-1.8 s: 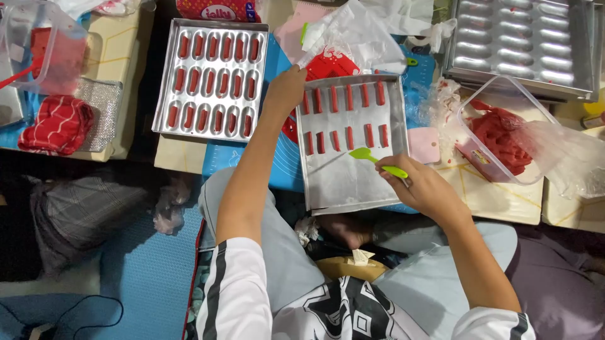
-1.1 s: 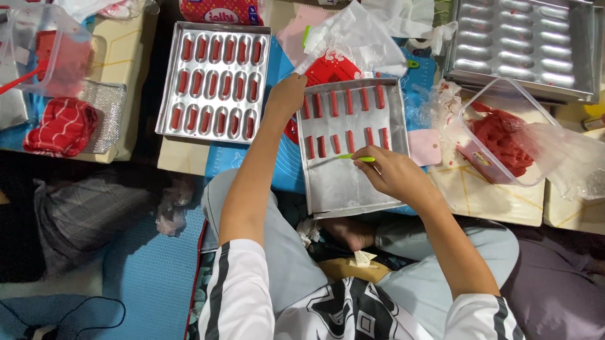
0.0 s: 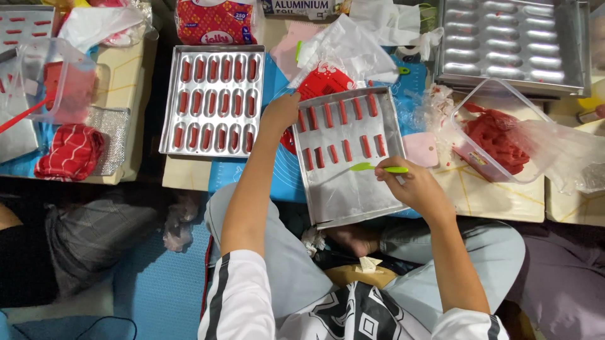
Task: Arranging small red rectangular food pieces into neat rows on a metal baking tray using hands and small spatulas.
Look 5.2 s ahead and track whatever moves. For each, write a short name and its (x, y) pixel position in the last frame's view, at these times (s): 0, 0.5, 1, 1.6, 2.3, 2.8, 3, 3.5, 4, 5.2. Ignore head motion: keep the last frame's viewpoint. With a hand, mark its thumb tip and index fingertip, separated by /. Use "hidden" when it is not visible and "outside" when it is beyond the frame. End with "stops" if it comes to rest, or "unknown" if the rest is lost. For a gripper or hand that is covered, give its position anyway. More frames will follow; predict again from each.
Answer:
flat metal baking tray with red dough strips: (351, 156) (353, 160) (354, 158) (353, 158) (355, 156) (356, 156) (356, 158) (355, 160) (355, 162) (359, 121)
small green spatula: (378, 168) (372, 157) (378, 152) (397, 144) (405, 164) (413, 165) (419, 162) (421, 160) (416, 146) (472, 157)
clear piping bag with red dough: (548, 146) (548, 146) (548, 146) (548, 146) (548, 146) (548, 146) (548, 146) (548, 146) (548, 146) (582, 160)
left hand: (293, 107)/(296, 102) (292, 110)/(294, 106) (292, 110)/(292, 107) (287, 118)/(292, 106) (293, 124)/(296, 102) (293, 126)/(295, 105) (293, 126)/(294, 108) (294, 115)/(293, 109) (293, 112)/(293, 108) (287, 91)/(286, 87)
right hand: (378, 172)/(379, 169) (374, 157)/(369, 153) (379, 149)/(373, 147) (404, 149)/(395, 141) (406, 168)/(400, 164) (410, 167)/(408, 165) (416, 165)/(414, 163) (422, 163)/(414, 159) (417, 152)/(411, 146) (492, 139)/(497, 126)

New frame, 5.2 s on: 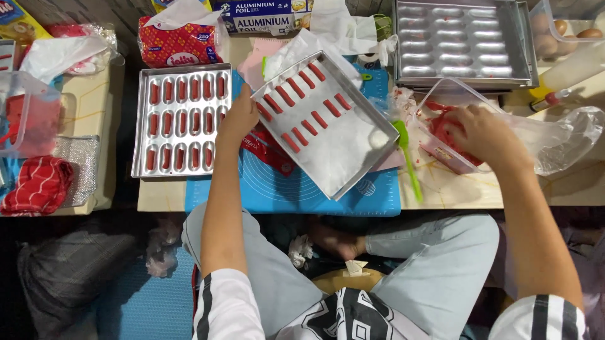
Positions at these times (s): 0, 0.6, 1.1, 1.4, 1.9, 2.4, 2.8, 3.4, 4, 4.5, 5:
flat metal baking tray with red dough strips: (324, 125) (335, 131) (327, 130) (327, 130) (327, 130) (327, 130) (327, 130) (329, 132) (322, 151) (325, 163) (312, 92)
clear piping bag with red dough: (529, 140) (529, 143) (375, 152) (344, 163) (337, 163) (340, 161) (338, 160) (348, 168) (358, 181) (361, 186) (378, 163)
left hand: (252, 103)/(250, 99) (257, 114)/(253, 99) (357, 150)/(364, 134) (346, 150)/(346, 150) (338, 149)/(336, 151) (336, 140)/(335, 148) (337, 142)/(334, 149) (263, 130)/(254, 146) (263, 111)/(263, 112) (285, 129)/(284, 138) (250, 113)/(268, 131)
right hand: (449, 129)/(452, 116) (488, 115)/(484, 115) (378, 166)/(381, 158) (344, 162)/(342, 162) (327, 169)/(335, 174) (337, 166)/(342, 174) (336, 159)/(333, 176) (345, 162)/(338, 178) (362, 162)/(352, 181) (363, 167)/(355, 188) (362, 153)/(368, 153)

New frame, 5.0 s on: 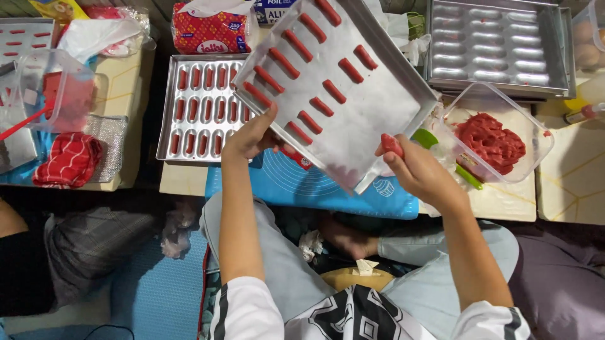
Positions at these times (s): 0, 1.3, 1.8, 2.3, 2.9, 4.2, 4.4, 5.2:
flat metal baking tray with red dough strips: (336, 87) (349, 60) (346, 58) (345, 57) (342, 55) (335, 54) (342, 64) (333, 58)
clear piping bag with red dough: (402, 159) (437, 141) (436, 139) (437, 140) (440, 140) (460, 140) (456, 136) (444, 142)
left hand: (273, 103)/(288, 124) (299, 101)/(318, 111) (299, 102)/(312, 106) (295, 100)/(309, 105) (294, 100)/(309, 105) (294, 97)/(300, 103) (296, 98)/(303, 105) (289, 93)/(306, 105)
right hand: (383, 150)/(388, 151) (379, 134)/(400, 128) (380, 132)/(399, 127) (386, 134)/(401, 130) (392, 133)/(403, 134) (414, 121)/(423, 123) (409, 115)/(420, 112) (431, 106)/(421, 110)

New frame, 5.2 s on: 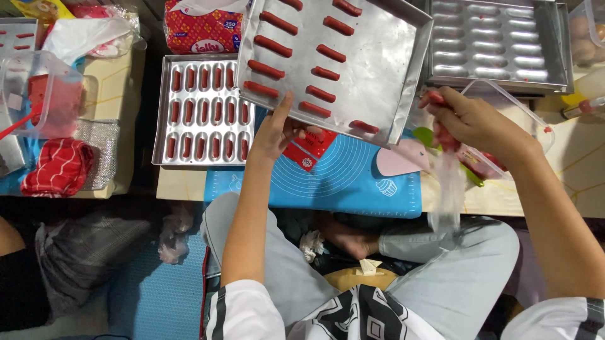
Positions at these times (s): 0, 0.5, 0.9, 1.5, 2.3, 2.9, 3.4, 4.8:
flat metal baking tray with red dough strips: (334, 59) (319, 46) (316, 41) (314, 41) (318, 43) (322, 46) (330, 52) (354, 73)
clear piping bag with red dough: (447, 144) (440, 180) (437, 175) (411, 178) (398, 196) (393, 200) (391, 201) (432, 171)
left hand: (288, 96)/(305, 107) (276, 87)/(299, 103) (273, 84)/(296, 98) (271, 87)/(298, 98) (273, 86)/(299, 100) (277, 86)/(304, 103) (285, 86)/(309, 107) (303, 103)/(314, 112)
right hand: (434, 108)/(423, 111) (426, 151)/(432, 151) (438, 148)/(428, 146) (423, 158)/(412, 154) (415, 176)/(410, 188) (406, 179)/(403, 193) (408, 174)/(403, 190) (390, 142)/(401, 137)

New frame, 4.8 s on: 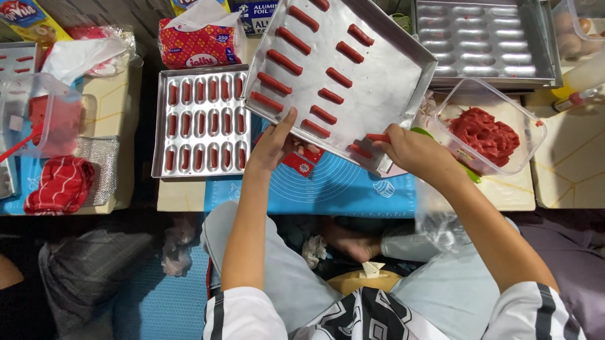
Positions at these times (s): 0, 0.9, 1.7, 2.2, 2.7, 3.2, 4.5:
flat metal baking tray with red dough strips: (340, 79) (341, 81) (338, 80) (335, 79) (332, 78) (330, 76) (326, 77)
clear piping bag with red dough: (423, 170) (436, 164) (436, 163) (435, 163) (435, 163) (434, 164) (423, 156)
right hand: (381, 143)/(391, 138) (374, 143)/(389, 136) (379, 144)/(388, 137) (380, 142)/(388, 136) (382, 142)/(388, 138) (385, 142)/(390, 138) (413, 137)/(415, 136)

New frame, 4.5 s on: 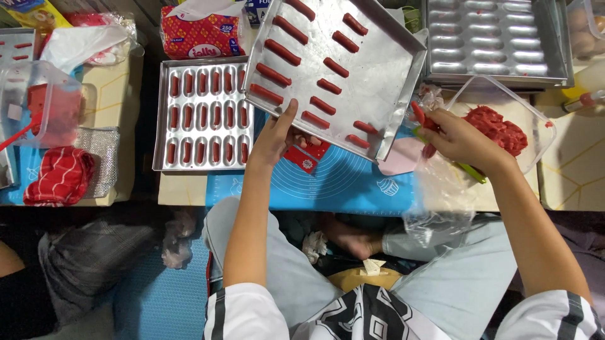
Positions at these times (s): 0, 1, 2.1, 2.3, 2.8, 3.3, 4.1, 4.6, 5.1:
flat metal baking tray with red dough strips: (334, 70) (334, 67) (331, 64) (330, 64) (329, 64) (330, 64) (333, 69) (346, 81) (347, 85)
clear piping bag with red dough: (430, 154) (410, 159) (395, 186) (392, 193) (390, 197) (390, 198) (401, 208) (417, 186) (446, 162)
right hand: (421, 134)/(423, 133) (426, 133)/(426, 133) (429, 171)/(421, 183) (412, 177)/(410, 174) (416, 177)/(408, 179) (412, 178)/(409, 185) (419, 173)/(411, 191) (429, 153)/(411, 159) (389, 141)/(408, 135)

